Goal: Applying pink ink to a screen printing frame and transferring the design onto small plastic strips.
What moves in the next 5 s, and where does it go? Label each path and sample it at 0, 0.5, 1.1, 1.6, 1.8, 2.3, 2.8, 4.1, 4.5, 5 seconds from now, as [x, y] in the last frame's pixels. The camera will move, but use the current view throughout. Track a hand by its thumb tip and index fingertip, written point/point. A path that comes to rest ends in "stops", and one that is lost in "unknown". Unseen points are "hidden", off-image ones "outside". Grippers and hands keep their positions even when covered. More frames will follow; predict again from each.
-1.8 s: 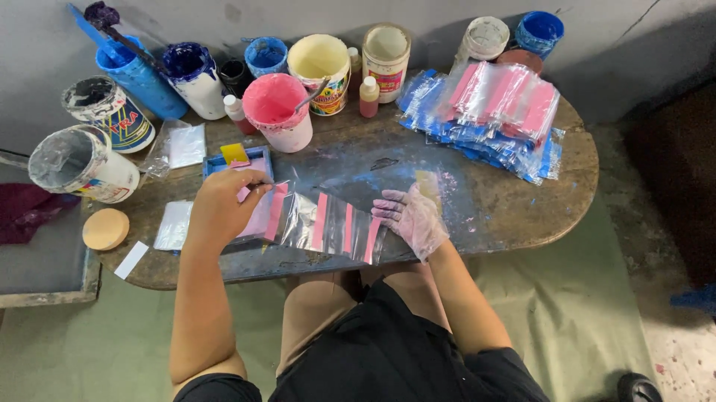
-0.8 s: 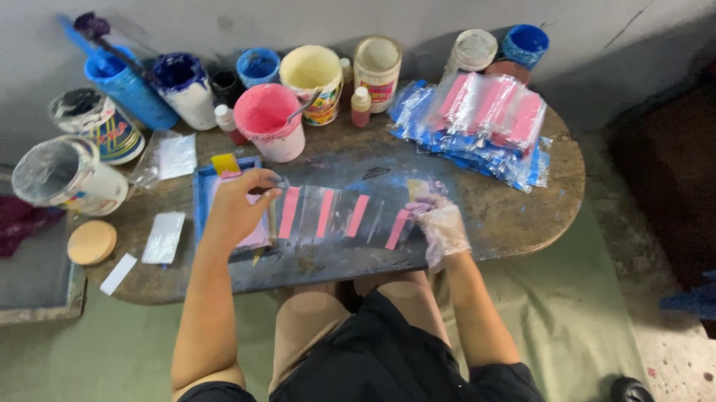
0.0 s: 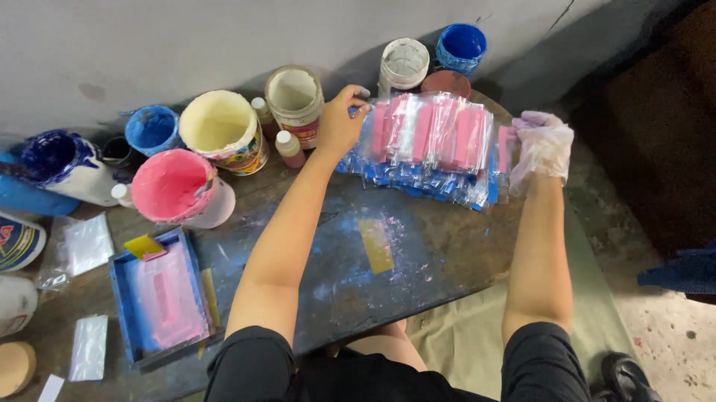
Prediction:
clear plastic strip with pink stripes: [443, 134] [421, 121] stops
tub of pink ink: [182, 190] [182, 190] [182, 190] [200, 188] [202, 195] [227, 202] [228, 192] [254, 199] [263, 208] [261, 209]
long thin stirring stick: [207, 183] [207, 183] [207, 183] [227, 182] [217, 173] [240, 235] [211, 232] [276, 207] [270, 216] [275, 220]
left hand: [364, 108]/[367, 96] [338, 149]/[334, 135] [247, 216]/[199, 220] [248, 219]/[201, 220] [255, 226]/[202, 225] [270, 227]/[209, 220] [270, 223]/[220, 191] [276, 218]/[223, 187] [280, 219]/[235, 187] [275, 220]/[229, 188]
right hand: [515, 125]/[519, 114] [513, 144]/[506, 131] [255, 208]/[250, 194] [247, 187]/[244, 182] [248, 188]/[245, 186] [280, 195]/[274, 193] [303, 173]/[292, 163] [297, 195]/[297, 191] [289, 204]/[297, 200] [294, 207]/[303, 203]

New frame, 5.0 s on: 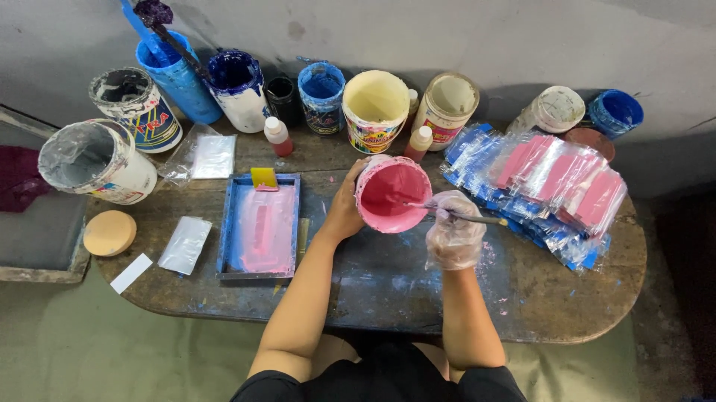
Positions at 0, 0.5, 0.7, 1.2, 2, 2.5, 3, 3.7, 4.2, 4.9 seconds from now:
long thin stirring stick: [450, 212] [432, 218] [440, 220] [431, 219] [433, 222] [441, 219] [432, 227] [438, 223] [430, 229] [438, 222]
right hand: [438, 207]/[439, 206] [421, 212]/[419, 214] [429, 212]/[429, 214] [420, 212]/[419, 214] [419, 214]/[419, 216] [431, 212]/[432, 213] [423, 220]/[421, 222] [425, 217]/[424, 222] [419, 226]/[415, 228] [426, 217]/[422, 222]

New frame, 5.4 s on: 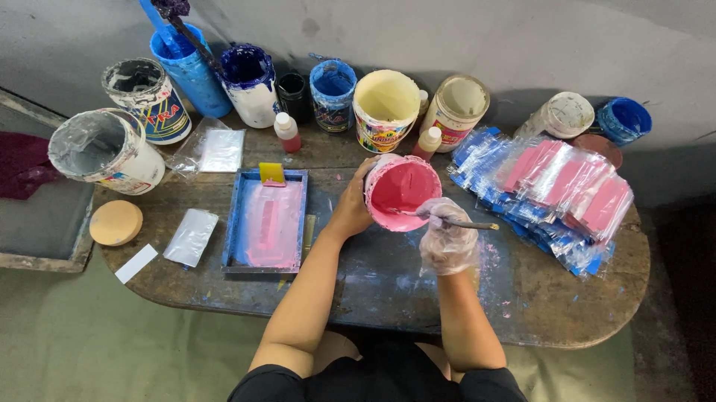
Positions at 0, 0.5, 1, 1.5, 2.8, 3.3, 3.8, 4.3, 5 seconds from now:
right hand: [434, 212]/[430, 213] [436, 207]/[435, 211] [447, 210]/[447, 208] [446, 217]/[442, 222] [441, 211]/[439, 215] [438, 210]/[438, 210] [447, 212]/[445, 216] [438, 215]/[434, 214] [434, 208]/[436, 211]

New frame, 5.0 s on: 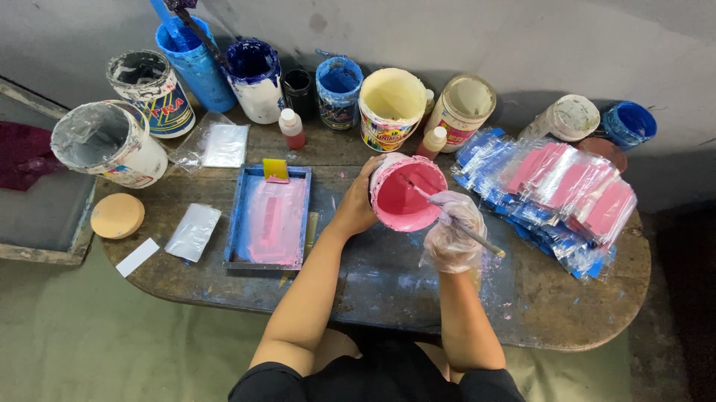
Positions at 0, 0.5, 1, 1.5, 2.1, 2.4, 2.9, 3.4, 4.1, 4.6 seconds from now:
long thin stirring stick: [454, 220] [461, 217] [454, 227] [446, 221] [450, 228] [465, 216] [464, 205] [472, 206] [468, 212] [465, 214]
right hand: [440, 208]/[442, 211] [454, 209]/[453, 209] [445, 219]/[444, 220] [432, 211]/[433, 215] [442, 219]/[443, 226] [462, 209]/[453, 209] [462, 191]/[452, 199] [475, 194]/[463, 202] [472, 205]/[469, 210] [466, 208]/[465, 209]

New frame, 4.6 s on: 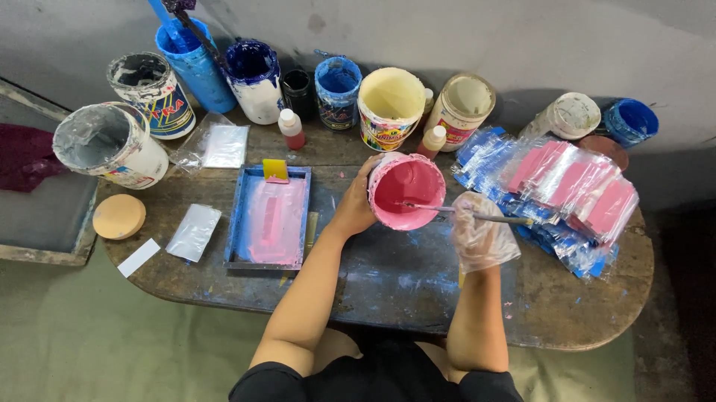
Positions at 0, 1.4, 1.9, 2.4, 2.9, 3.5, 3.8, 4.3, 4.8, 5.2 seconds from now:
tub of pink ink: [406, 191] [407, 192] [406, 191] [407, 191] [409, 192] [410, 192] [409, 192] [403, 196] [396, 177] [394, 171]
long thin stirring stick: [465, 213] [468, 203] [458, 212] [452, 218] [452, 220] [455, 221] [458, 211] [452, 220] [438, 213] [422, 219]
left hand: [404, 211]/[384, 160] [404, 209]/[385, 159] [402, 209]/[384, 159] [404, 211]/[384, 158] [404, 211]/[386, 161] [404, 213]/[385, 162] [404, 210]/[386, 161] [397, 208]/[385, 162] [394, 188]/[368, 146] [392, 186]/[365, 146]
right hand: [467, 207]/[466, 208] [467, 191]/[461, 195] [436, 198]/[432, 202] [434, 203]/[433, 201] [435, 208]/[434, 212] [437, 201]/[433, 207] [446, 198]/[440, 209] [438, 203]/[435, 206] [430, 204]/[431, 203] [405, 206]/[403, 206]

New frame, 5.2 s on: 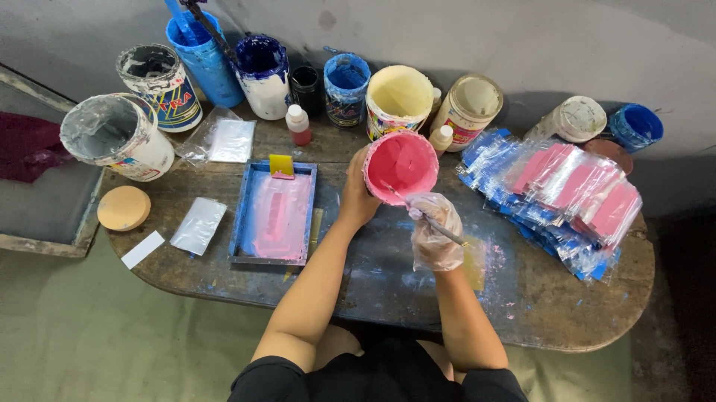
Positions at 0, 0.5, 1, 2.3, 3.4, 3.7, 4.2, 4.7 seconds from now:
tub of pink ink: [401, 170] [399, 166] [403, 173] [408, 187] [410, 182] [411, 186] stops
long thin stirring stick: [427, 218] [435, 217] [425, 227] [429, 226] [432, 229] [453, 217] [449, 221] [458, 225]
left hand: [398, 184]/[373, 144] [394, 185]/[372, 144] [397, 194]/[373, 150] [399, 206]/[385, 154] stops
right hand: [411, 205]/[409, 205] [422, 204]/[419, 205] [407, 212]/[405, 214] [424, 219]/[424, 217] [418, 213]/[410, 214] [446, 203]/[441, 208] [440, 202]/[428, 211] [452, 210]/[444, 213]

